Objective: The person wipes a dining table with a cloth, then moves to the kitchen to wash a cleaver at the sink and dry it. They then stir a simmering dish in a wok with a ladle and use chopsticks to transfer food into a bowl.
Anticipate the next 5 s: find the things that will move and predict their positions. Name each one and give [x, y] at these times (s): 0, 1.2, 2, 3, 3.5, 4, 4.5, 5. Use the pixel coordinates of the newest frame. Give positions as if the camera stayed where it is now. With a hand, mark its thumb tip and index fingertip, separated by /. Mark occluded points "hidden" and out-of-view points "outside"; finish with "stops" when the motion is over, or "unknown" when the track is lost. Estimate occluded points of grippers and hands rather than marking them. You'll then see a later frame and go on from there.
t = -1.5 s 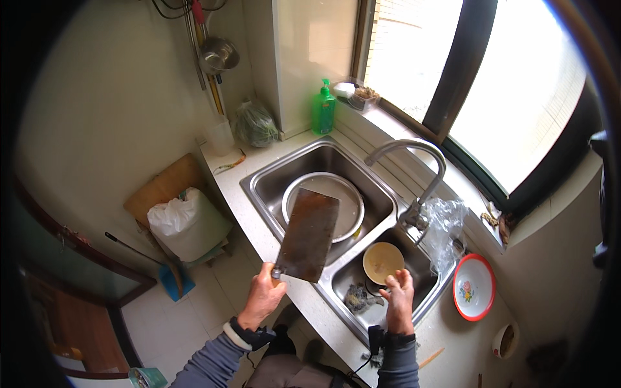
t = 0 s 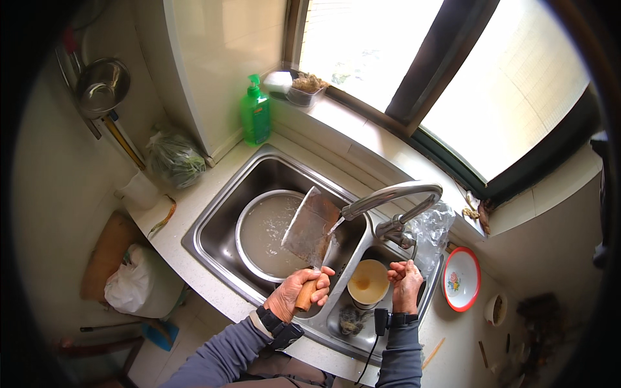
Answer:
cleaver with wooden handle: [310, 229] [337, 221] [323, 248] [279, 254] [257, 225] [339, 289] hidden hidden
left hand: [317, 272]/[330, 273] [340, 265]/[353, 270] [309, 278]/[310, 274] [283, 293]/[289, 293] [262, 290]/[272, 284] [299, 361]/[301, 358] outside [423, 383]/[416, 385]
right hand: [412, 261]/[401, 262] [414, 262]/[402, 264] [414, 263]/[401, 265] [404, 262]/[392, 264] [382, 322]/[377, 312] [390, 384]/[388, 374] outside outside

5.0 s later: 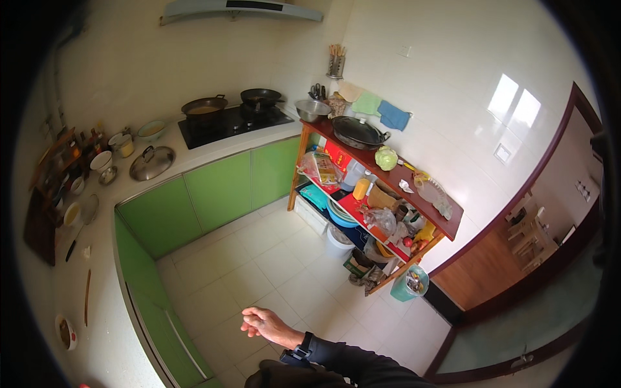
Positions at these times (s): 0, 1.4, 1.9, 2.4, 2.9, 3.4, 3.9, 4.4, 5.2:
cleaver with wooden handle: hidden [147, 310] [181, 301] [215, 266] [223, 242] [197, 263] [152, 262] [155, 263] [136, 214]
small pale wiping cloth: [442, 207] [443, 205] [444, 208] [403, 191] [242, 225] [180, 226] [147, 256] [140, 218] [118, 220]
left hand: outside [207, 360]/[212, 366] [227, 332]/[233, 341] [227, 308]/[224, 302] [248, 289]/[238, 286] [218, 295]/[210, 298] [183, 296]/[181, 301] [177, 288]/[178, 293] [147, 237]/[149, 236]
right hand: [243, 316]/[240, 316] [435, 229]/[443, 221] [453, 220]/[452, 221] [423, 195]/[420, 193] [252, 297]/[232, 282] [195, 254]/[182, 241] [194, 293]/[172, 286] [167, 238]/[152, 230] [148, 200]/[140, 221]

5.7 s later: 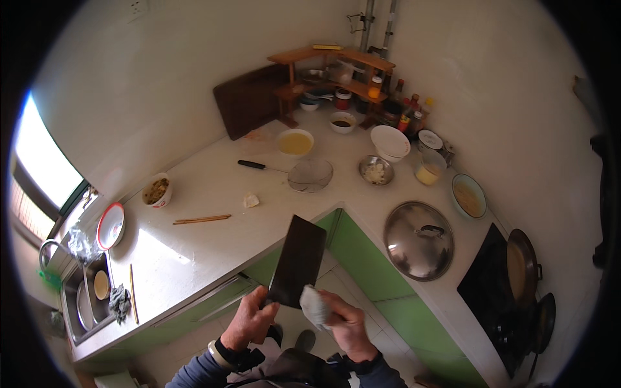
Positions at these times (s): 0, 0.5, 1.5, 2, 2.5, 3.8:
cleaver with wooden handle: [297, 262] [308, 250] [263, 139] [295, 134] [299, 70] [304, 59]
small pale wiping cloth: [314, 306] [341, 225] [345, 184] stops
left hand: [277, 306]/[275, 306] [277, 282]/[276, 278] [251, 165]/[254, 163] [279, 165]/[283, 161] [242, 186]/[236, 175] [236, 235]/[235, 230]
right hand: [318, 320]/[312, 301] [350, 232]/[343, 219] [349, 194]/[357, 184] [272, 199]/[273, 190] [281, 99]/[286, 108] [294, 207]/[297, 202]

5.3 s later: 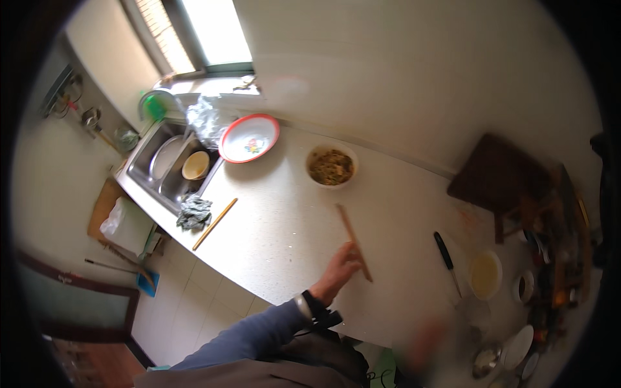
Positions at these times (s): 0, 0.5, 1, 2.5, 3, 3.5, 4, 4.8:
gray knitted dishcloth: [194, 212] [194, 212] [194, 212] [292, 264] [283, 264] [272, 256] [260, 253] [270, 261]
pair of light wooden chopsticks: [214, 224] [214, 223] [262, 188] [275, 181] stops
left hand: [358, 265]/[355, 244] [218, 238]/[213, 224] [250, 209]/[244, 191] [264, 259]/[264, 261] [265, 281]/[268, 273] [251, 220]/[254, 220] [226, 237]/[227, 230] [222, 294]/[228, 300]
right hand: [427, 327]/[428, 321] [436, 326]/[437, 320] [436, 324]/[438, 317] [348, 280]/[350, 280] [344, 300]/[353, 295] [375, 285]/[375, 277] [325, 328]/[326, 318] [319, 277]/[333, 255]

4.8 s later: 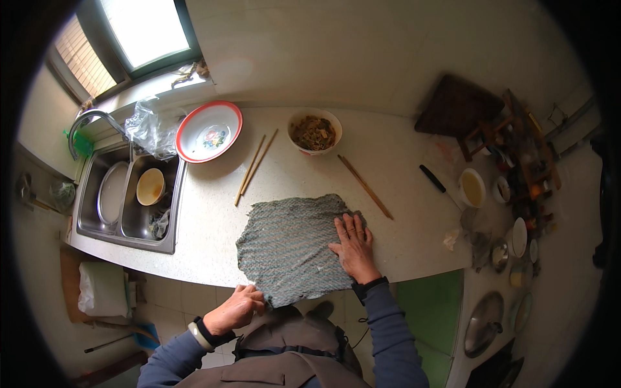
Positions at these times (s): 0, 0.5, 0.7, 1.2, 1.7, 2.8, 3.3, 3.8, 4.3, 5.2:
gray knitted dishcloth: [296, 248] [306, 241] [465, 369] stops
black wok with wooden handle: hidden hidden hidden outside outside outside outside outside outside [478, 347]
metal ladle with black handle: hidden hidden hidden outside outside outside outside outside hidden [473, 371]
left hand: [252, 310]/[261, 313] [278, 262]/[280, 225] [265, 265]/[274, 226] [263, 227]/[264, 196] [369, 298]/[385, 279] outside outside outside outside outside
right hand: [333, 245]/[338, 219] [337, 226]/[351, 201] [324, 259]/[342, 231] [316, 273]/[334, 245] [405, 372]/[414, 371] outside outside outside outside outside/[413, 385]

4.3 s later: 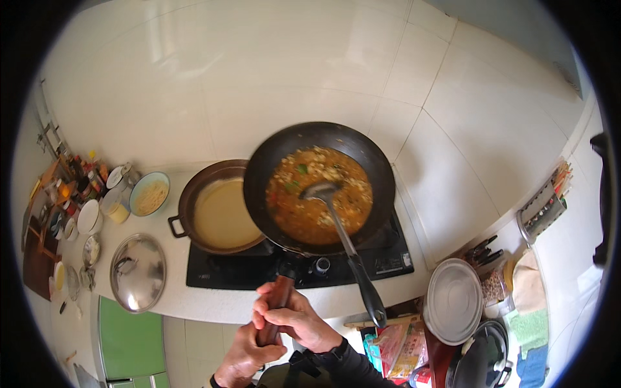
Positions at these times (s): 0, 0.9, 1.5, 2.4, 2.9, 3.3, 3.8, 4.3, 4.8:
black wok with wooden handle: [319, 188] [90, 348] [99, 337] [104, 326] [105, 321] stops
metal ladle with black handle: [343, 233] [106, 357] [115, 330] [125, 331] [103, 292] [92, 316] [124, 316] [95, 319] [114, 287]
left hand: [286, 351]/[280, 336] outside [179, 362]/[174, 367] [173, 377]/[174, 382] [174, 373]/[176, 379] stops
right hand: [267, 311]/[261, 290] outside [162, 370]/[157, 374] [150, 331]/[151, 331] [131, 292]/[122, 281] [117, 312]/[111, 306] [141, 294]/[127, 297] [120, 298]/[103, 306] [135, 277]/[124, 275]

